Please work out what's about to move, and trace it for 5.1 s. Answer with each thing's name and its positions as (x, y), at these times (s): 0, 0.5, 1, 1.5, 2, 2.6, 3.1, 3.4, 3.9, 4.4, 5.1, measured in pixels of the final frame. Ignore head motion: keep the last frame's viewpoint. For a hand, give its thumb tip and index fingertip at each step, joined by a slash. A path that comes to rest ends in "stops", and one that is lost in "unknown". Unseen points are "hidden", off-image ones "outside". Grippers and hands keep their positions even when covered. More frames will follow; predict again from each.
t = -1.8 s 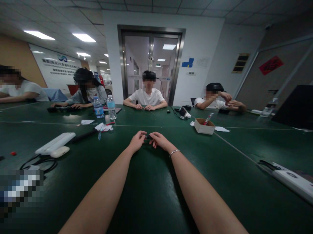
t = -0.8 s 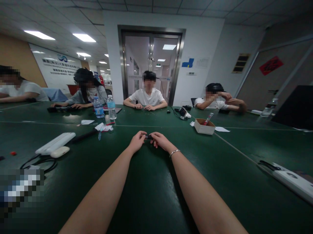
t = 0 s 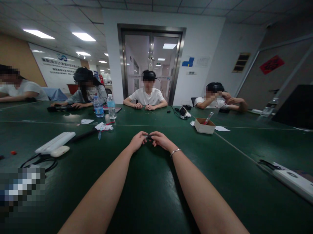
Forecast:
left hand: (145, 137)/(148, 136) (147, 136)/(147, 137) (147, 137)/(148, 135) (148, 135)/(146, 139) (147, 133)/(147, 142) (149, 137)/(148, 136) (153, 148)/(153, 146) (146, 139)/(147, 136) (149, 137)/(150, 135) (148, 137)/(148, 139) (147, 134)/(147, 142)

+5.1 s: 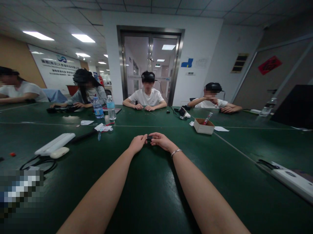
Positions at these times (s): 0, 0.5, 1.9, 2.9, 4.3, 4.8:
left hand: (147, 135)/(146, 143) (148, 137)/(148, 139) stops

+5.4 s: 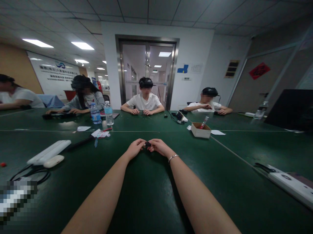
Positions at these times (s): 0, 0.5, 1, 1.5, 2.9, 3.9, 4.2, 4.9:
right hand: (149, 142)/(148, 144) (149, 142)/(148, 144) (149, 143)/(147, 144) (148, 142)/(147, 142) (147, 146)/(147, 141) (147, 145)/(146, 142) (147, 146)/(146, 143) (147, 148)/(145, 145)

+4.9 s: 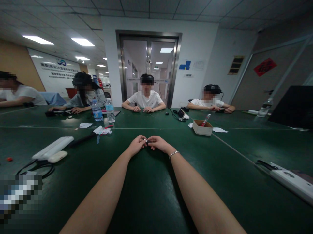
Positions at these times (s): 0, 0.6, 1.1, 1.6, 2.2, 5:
left hand: (146, 140)/(146, 140) (144, 137)/(146, 139) (145, 141)/(147, 140) (146, 139)/(145, 143) (144, 137)/(146, 137) (98, 182)/(102, 177)

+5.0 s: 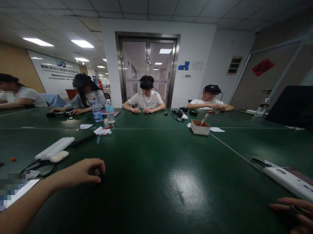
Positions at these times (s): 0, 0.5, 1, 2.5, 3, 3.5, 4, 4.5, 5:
small rounded black case: (96, 173) (138, 145) (147, 142) stops
left hand: (99, 179)/(103, 175) (141, 146)/(141, 144) (146, 142)/(148, 140) (146, 142)/(145, 139) (146, 142)/(145, 140) (147, 142)/(146, 141) stops

